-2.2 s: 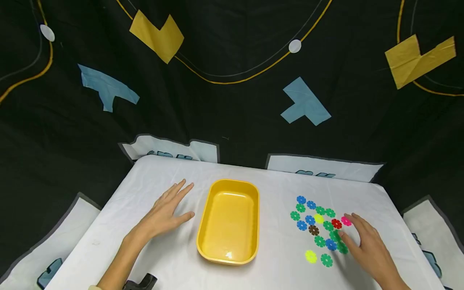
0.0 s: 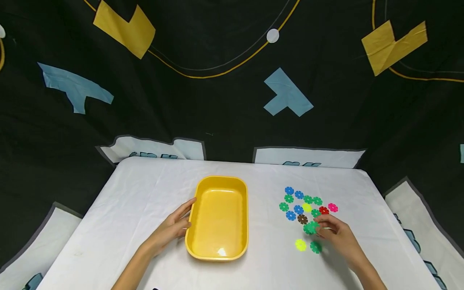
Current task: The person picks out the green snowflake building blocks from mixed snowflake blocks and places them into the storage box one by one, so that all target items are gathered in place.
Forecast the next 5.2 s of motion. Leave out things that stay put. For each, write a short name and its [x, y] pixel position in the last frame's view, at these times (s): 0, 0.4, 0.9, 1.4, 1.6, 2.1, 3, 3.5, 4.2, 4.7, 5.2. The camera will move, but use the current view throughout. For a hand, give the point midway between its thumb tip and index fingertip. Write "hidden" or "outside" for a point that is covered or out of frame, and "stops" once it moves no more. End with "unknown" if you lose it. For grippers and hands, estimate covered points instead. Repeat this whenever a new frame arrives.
green snowflake block: [312, 228] [264, 227] [215, 232] [206, 239] stops
green snowflake block: [316, 246] [316, 246] [316, 246] [316, 246] [316, 246] [316, 246] [316, 246] [316, 246] [316, 246] [314, 244] [285, 225]
right hand: [308, 222] [259, 220] [211, 229] [203, 236] [202, 237] [201, 235] [269, 213] [307, 237] [307, 244] [305, 241] [278, 221]

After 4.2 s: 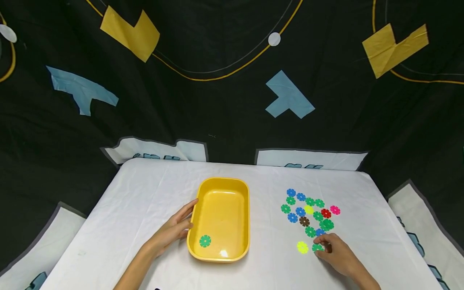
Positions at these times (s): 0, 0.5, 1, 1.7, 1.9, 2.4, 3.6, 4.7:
green snowflake block: [318, 248] [316, 247] [286, 227] [228, 216] [218, 218] [208, 225] [206, 230] [206, 229]
right hand: [309, 246] [307, 244] [280, 223] [224, 214] [215, 216] [206, 223] [205, 225] [289, 225]

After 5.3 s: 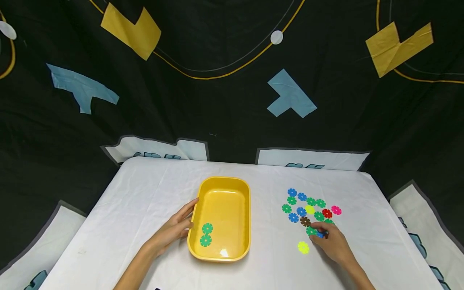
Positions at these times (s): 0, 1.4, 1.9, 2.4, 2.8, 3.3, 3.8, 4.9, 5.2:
green snowflake block: [312, 231] [284, 220] [241, 212] [216, 213] [212, 217] [209, 218] stops
right hand: [304, 230] [278, 217] [237, 210] [213, 210] [209, 215] [207, 215] [206, 214] [302, 211] [319, 221]

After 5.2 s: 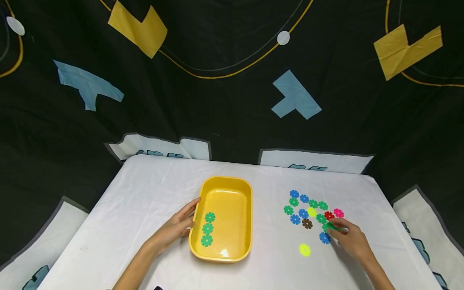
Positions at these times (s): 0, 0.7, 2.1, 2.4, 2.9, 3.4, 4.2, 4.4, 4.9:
green snowflake block: [331, 226] [334, 228] [319, 217] [293, 205] [247, 200] [224, 198] [215, 205] [214, 206] [212, 207]
right hand: [321, 224] [326, 224] [311, 211] [287, 202] [243, 196] [221, 196] [213, 201] stops

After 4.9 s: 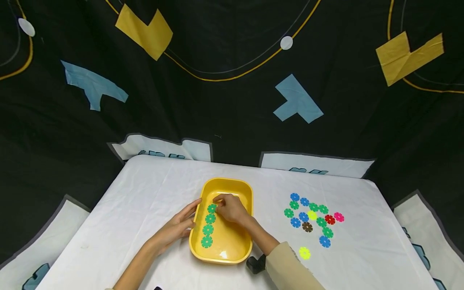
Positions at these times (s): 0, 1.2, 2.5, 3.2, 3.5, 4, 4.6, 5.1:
green snowflake block: [323, 209] [323, 209] [319, 204] [270, 193] [251, 191] [227, 193] [219, 199] [215, 197]
right hand: [211, 204] [315, 203] [314, 201] [265, 189] [247, 189] [225, 191] [219, 195] [215, 195]

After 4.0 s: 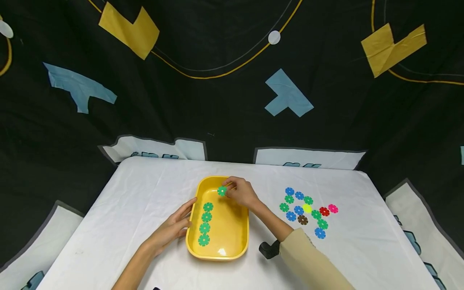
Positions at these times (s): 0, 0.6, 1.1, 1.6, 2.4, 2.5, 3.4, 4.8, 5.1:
green snowflake block: [222, 191] [215, 196] [211, 195] stops
green snowflake block: [323, 224] [323, 224] [323, 224] [323, 224] hidden hidden [323, 223] [307, 215] [275, 216]
right hand: [220, 188] [214, 193] [210, 193] [209, 192] [268, 190] [280, 193] [319, 219] [302, 210] [269, 210]

